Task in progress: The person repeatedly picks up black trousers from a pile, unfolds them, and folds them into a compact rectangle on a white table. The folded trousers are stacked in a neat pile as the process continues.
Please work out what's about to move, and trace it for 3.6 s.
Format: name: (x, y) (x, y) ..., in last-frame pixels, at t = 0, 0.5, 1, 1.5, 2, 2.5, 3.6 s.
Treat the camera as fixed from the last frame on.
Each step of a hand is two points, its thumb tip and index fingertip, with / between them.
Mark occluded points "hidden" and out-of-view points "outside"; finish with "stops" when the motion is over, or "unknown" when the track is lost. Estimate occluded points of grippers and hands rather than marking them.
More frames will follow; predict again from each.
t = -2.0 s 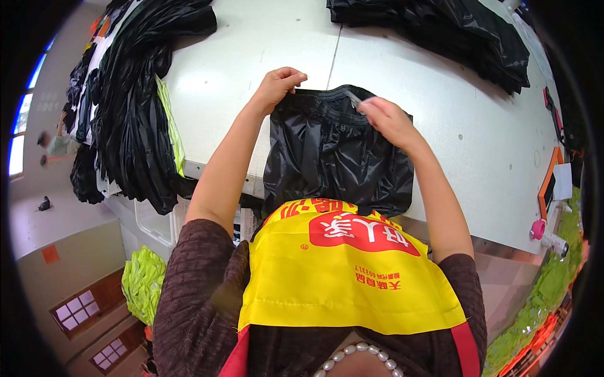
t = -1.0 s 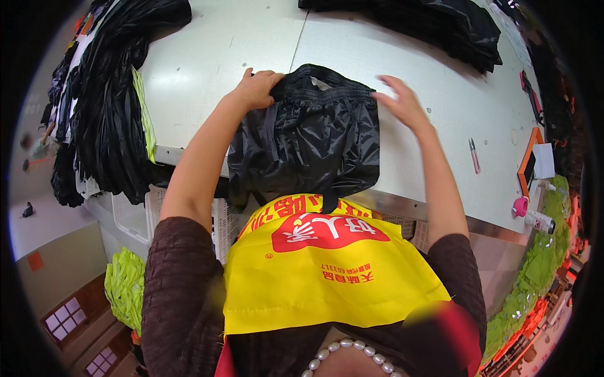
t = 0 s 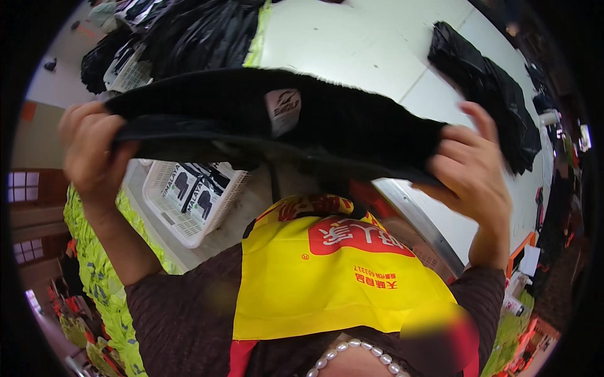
black trousers: (278, 123) (103, 245) (226, 101) (234, 111) (330, 32) (382, 66) (291, 52)
left hand: (133, 132)/(119, 119) (51, 227)/(40, 228) (105, 54)/(112, 40) outside (242, 100)/(261, 102) (272, 85)/(308, 102) (300, 101)/(314, 104)
right hand: (419, 182)/(445, 173) (444, 241)/(491, 237) outside (205, 21)/outside unknown

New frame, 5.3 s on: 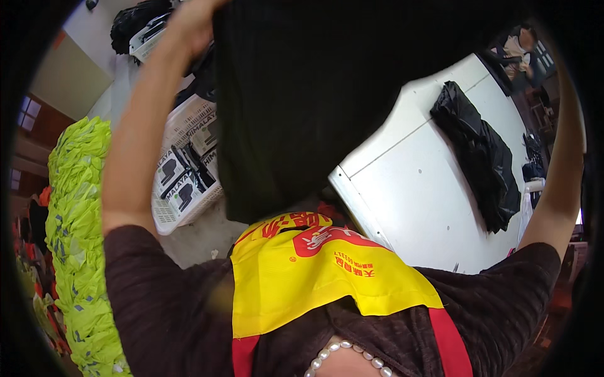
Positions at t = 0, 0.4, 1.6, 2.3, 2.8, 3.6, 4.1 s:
black trousers: (307, 90) hidden (406, 174) (400, 157) (396, 149) (408, 184) (408, 191)

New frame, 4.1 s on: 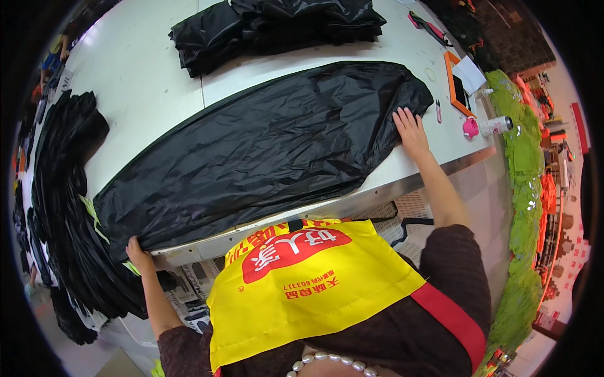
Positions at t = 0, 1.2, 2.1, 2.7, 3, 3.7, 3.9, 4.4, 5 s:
black trousers: (274, 151) (265, 160) (251, 141) (307, 127) (315, 123) (303, 142) (304, 142) (307, 142) (313, 139)
left hand: (141, 249)/(136, 236) (115, 223)/(105, 230) (59, 132)/(63, 118) (351, 146)/(365, 128) (312, 155)/(324, 137) (224, 165)/(222, 162) (221, 163)/(219, 162) (244, 176)/(230, 154) (229, 169)/(225, 163)
right hand: (403, 130)/(396, 116) (410, 114)/(421, 102) (224, 207)/(209, 171) (257, 229)/(248, 211) (240, 233)/(234, 225) (379, 106)/(391, 102) (388, 98)/(389, 93) (395, 111)/(394, 99) (404, 81)/(399, 63)

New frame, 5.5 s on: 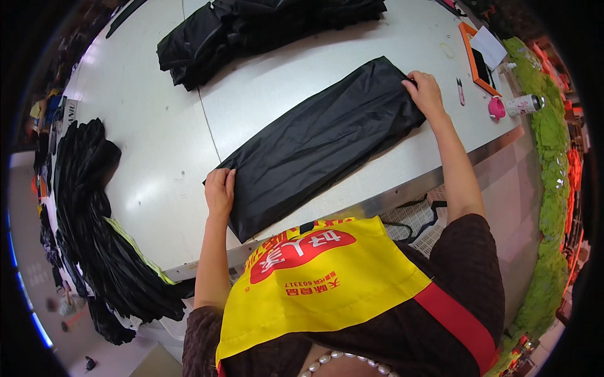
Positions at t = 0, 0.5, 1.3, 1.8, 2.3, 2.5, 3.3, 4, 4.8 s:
black trousers: (316, 143) (322, 148) (310, 155) (335, 130) (335, 130) (340, 131) outside outside outside
left hand: (234, 172)/(229, 175) (230, 171)/(224, 161) (224, 200)/(219, 203) (309, 120)/(316, 104) (327, 168)/(317, 131) (335, 174)/(325, 136) (258, 205)/(229, 193) (255, 230)/(233, 223) (104, 266)/(96, 269)
right hand: (407, 80)/(412, 76) (424, 92)/(430, 103) (333, 127)/(330, 108) (297, 139)/(279, 139) (321, 173)/(315, 154) (401, 139)/(401, 140) outside (335, 55)/(333, 63) (199, 227)/(186, 209)

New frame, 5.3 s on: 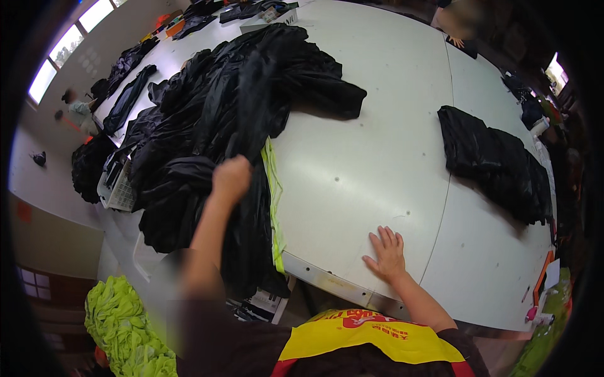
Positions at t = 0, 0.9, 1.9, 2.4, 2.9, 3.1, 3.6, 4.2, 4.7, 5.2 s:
black trousers: (247, 127) (360, 257) (404, 313) (402, 343) (394, 346) (386, 349) (371, 365) outside hidden outside
left hand: (246, 173)/(242, 173) (367, 314)/(363, 316) (372, 317)/(368, 319) (399, 346)/(382, 333) (369, 352)/(365, 350) (339, 360)/(334, 357) (325, 372)/(318, 370) outside unknown
right hand: (366, 257)/(374, 236) (375, 289)/(374, 270) (426, 328)/(427, 323) (410, 344)/(413, 343) (410, 357)/(411, 358) (414, 363)/(410, 362) (419, 373)/(416, 371) (459, 374)/(476, 369) unknown

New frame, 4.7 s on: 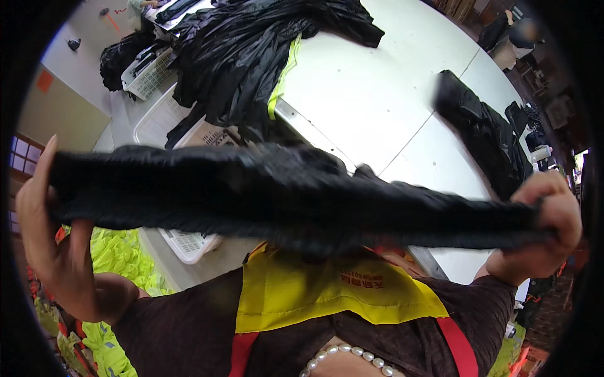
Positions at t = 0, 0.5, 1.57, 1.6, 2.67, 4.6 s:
black trousers: (293, 198) (293, 115) (366, 126) (372, 125) (340, 165) outside
left hand: (78, 197)/(57, 147) (194, 44)/(195, 37) (283, 160)/(287, 171) (284, 158)/(289, 168) (258, 158)/(258, 159) unknown
right hand: (496, 239)/(528, 212) (364, 10)/(376, 4) (455, 56)/(455, 35) (460, 58)/(463, 36) (475, 107)/(472, 86) unknown

